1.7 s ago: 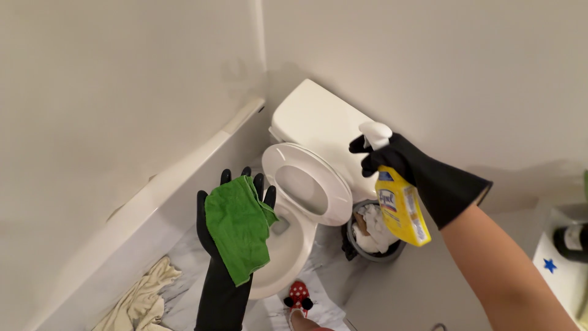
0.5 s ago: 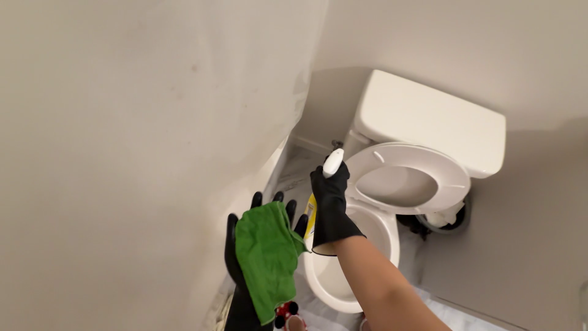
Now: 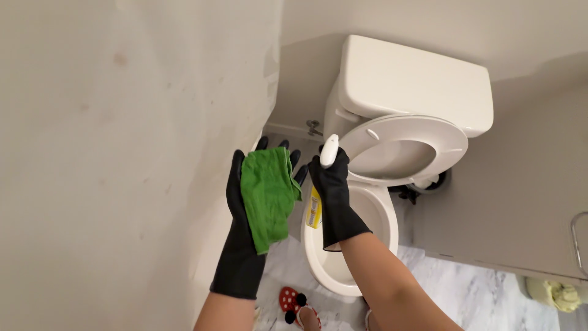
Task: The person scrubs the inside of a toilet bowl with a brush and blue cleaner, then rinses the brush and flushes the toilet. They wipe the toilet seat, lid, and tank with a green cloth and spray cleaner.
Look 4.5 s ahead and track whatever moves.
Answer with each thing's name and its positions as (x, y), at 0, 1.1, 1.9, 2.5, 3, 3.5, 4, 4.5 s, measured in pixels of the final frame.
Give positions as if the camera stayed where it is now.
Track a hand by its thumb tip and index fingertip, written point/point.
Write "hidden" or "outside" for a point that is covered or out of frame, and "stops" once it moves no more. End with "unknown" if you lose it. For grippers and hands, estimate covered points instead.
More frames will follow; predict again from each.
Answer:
green cloth: (269, 195) (298, 232) (329, 285) (349, 320) (355, 323) (340, 326) (324, 322) (331, 315)
yellow Lysol spray bottle: (320, 191) (412, 274) (390, 312) outside outside (415, 313) outside outside
left hand: (238, 156)/(267, 136) (273, 190)/(304, 170) (300, 249)/(326, 222) (320, 286)/(346, 256) (330, 286)/(356, 259) (313, 291)/(338, 260) (294, 282)/(320, 252) (304, 275)/(331, 247)
right hand: (314, 161)/(326, 149) (415, 246)/(423, 228) (371, 279)/(368, 254) (370, 330)/(364, 316) (402, 316)/(397, 297) (397, 287)/(390, 266) (367, 316)/(362, 300) outside/(388, 316)

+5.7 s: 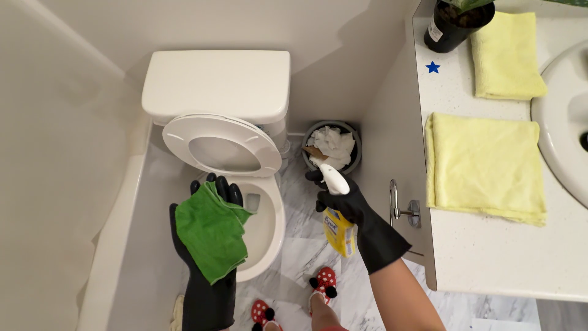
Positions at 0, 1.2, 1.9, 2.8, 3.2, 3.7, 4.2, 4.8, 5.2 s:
green cloth: (212, 232) (226, 228) (242, 285) (229, 285) (225, 269) (220, 197) (216, 131) (231, 283) (240, 285)
yellow Lysol spray bottle: (337, 217) (335, 231) (317, 289) (291, 260) (282, 244) (293, 252) (307, 229) (300, 262) (290, 273)
white toilet seat: (221, 148) (227, 179) (232, 218) (220, 224) (219, 218) (218, 178) (222, 141) (227, 221) (231, 222)
white toilet lid: (222, 147) (222, 147) (222, 147) (222, 147) (222, 147) (222, 147) (227, 138) (235, 210) (237, 210)
left hand: (174, 208)/(195, 182) (212, 188)/(224, 199) (216, 259)/(239, 266) (201, 254)/(238, 259) (207, 235)/(237, 247) (200, 162)/(223, 175) (201, 102)/(216, 112) (220, 245)/(234, 254) (227, 251)/(241, 260)
right hand: (322, 198)/(317, 170) (313, 216)/(301, 197) (289, 271)/(281, 257) (257, 243)/(251, 230) (262, 228)/(261, 214) (278, 227)/(277, 203) (293, 211)/(290, 187) (267, 250)/(264, 248) (264, 257)/(255, 246)

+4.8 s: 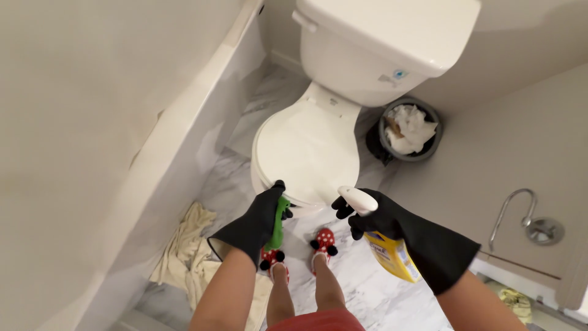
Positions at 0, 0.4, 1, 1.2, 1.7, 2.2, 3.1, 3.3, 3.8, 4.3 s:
green cloth: (277, 223) (281, 229) (280, 229) (283, 228) (294, 216) (286, 215) (236, 214) (239, 214) (242, 223) (239, 223)
yellow Lysol spray bottle: (384, 244) (361, 247) (370, 268) (374, 222) (369, 192) (380, 238) (349, 213) (343, 218) (346, 221) (344, 235)
white toilet seat: (301, 163) (302, 165) (300, 163) (303, 162) (310, 158) (295, 156) (278, 154) (278, 155) stops
white toilet lid: (307, 154) (309, 154) (307, 154) (309, 154) (314, 152) (316, 152) (267, 149) (267, 150) (270, 157) (271, 154)
left hand: (283, 182)/(289, 197) (283, 191)/(290, 205) (282, 190)/(290, 197) (284, 188)/(293, 200) (295, 174)/(304, 191) (290, 172)/(297, 188) (231, 180)/(234, 193) (235, 181)/(239, 192) (239, 188)/(240, 195) (234, 189)/(237, 197)
right hand: (350, 214)/(341, 210) (337, 219)/(328, 202) (347, 227)/(346, 214) (355, 185)/(358, 170) (353, 160)/(356, 147) (376, 208)/(380, 187) (345, 195)/(344, 179) (338, 201)/(335, 193) (344, 204)/(344, 193) (340, 218)/(338, 211)

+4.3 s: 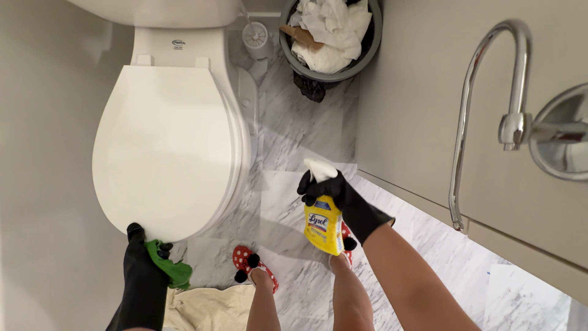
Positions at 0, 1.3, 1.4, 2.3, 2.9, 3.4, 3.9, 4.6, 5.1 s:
green cloth: (169, 267) (91, 313) outside outside outside outside outside outside outside
yellow Lysol spray bottle: (322, 215) (239, 287) (219, 286) (154, 261) (150, 213) (165, 204) (187, 258) outside outside
white toilet seat: (170, 154) (115, 167) (108, 168) (108, 168) (108, 168) (108, 168) (108, 168) hidden hidden
white toilet lid: (163, 152) (69, 169) stops
left hand: (132, 228)/(153, 232) (63, 270)/(115, 273) outside/(59, 286) outside outside outside outside outside outside
right hand: (307, 193)/(301, 183) (186, 299)/(181, 284) (156, 300)/(154, 273) (86, 231)/(96, 225) (78, 181)/(90, 171) (95, 166)/(110, 157) (138, 224)/(151, 213) outside unknown

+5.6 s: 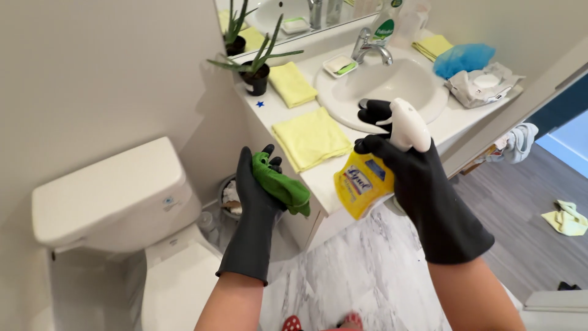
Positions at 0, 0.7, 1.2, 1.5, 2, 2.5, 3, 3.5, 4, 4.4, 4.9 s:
green cloth: (281, 185) (321, 140) (289, 156) (221, 191) (142, 131) (104, 148) (139, 138) (13, 188) (108, 134) (25, 203) (86, 160)
yellow Lysol spray bottle: (375, 170) (374, 127) (374, 127) (374, 127) hidden hidden hidden hidden hidden hidden hidden
left hand: (247, 150)/(272, 146) (299, 127)/(296, 119) (272, 144)/(264, 129) (180, 202)/(180, 189) (90, 276)/(95, 257) (80, 279)/(84, 262) (89, 259)/(51, 251) (22, 303)/(41, 277) outside/(5, 305) (18, 292)/(12, 277) (25, 312)/(34, 291)
right hand: (374, 147)/(376, 108) (427, 102)/(456, 64) (300, 152)/(291, 142) (239, 167)/(236, 166) (149, 153)/(154, 145) (104, 167)/(87, 147) (136, 154)/(121, 137) (3, 204)/outside (105, 147)/(97, 138) (37, 211)/(14, 203) (78, 174)/(72, 157)

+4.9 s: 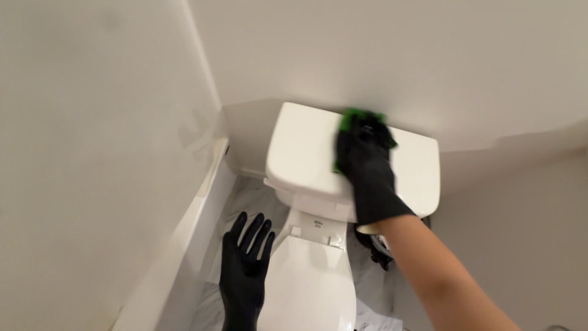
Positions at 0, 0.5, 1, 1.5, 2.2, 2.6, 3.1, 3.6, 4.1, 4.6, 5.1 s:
green cloth: (362, 131) (292, 128) (346, 165) (316, 162) (281, 135) (378, 147) (413, 190) (321, 144) (320, 180) (255, 167) (250, 169)
left hand: (234, 241)/(244, 216) (199, 253)/(222, 228) (190, 250)/(214, 225) (185, 241)/(212, 216) (236, 228)/(259, 202) (232, 220)/(255, 194) (212, 227)/(236, 200) (172, 232)/(206, 205) (163, 236)/(195, 215) (171, 210)/(202, 198) (196, 219)/(222, 207)
right hand: (345, 137)/(355, 117) (268, 143)/(276, 144) (363, 180)/(345, 158) (317, 195)/(302, 177) (267, 156)/(263, 135) (376, 148)/(379, 127) (422, 179)/(424, 170) (290, 159)/(306, 133) (327, 203)/(298, 186) (254, 187)/(242, 166) (246, 179)/(234, 163)

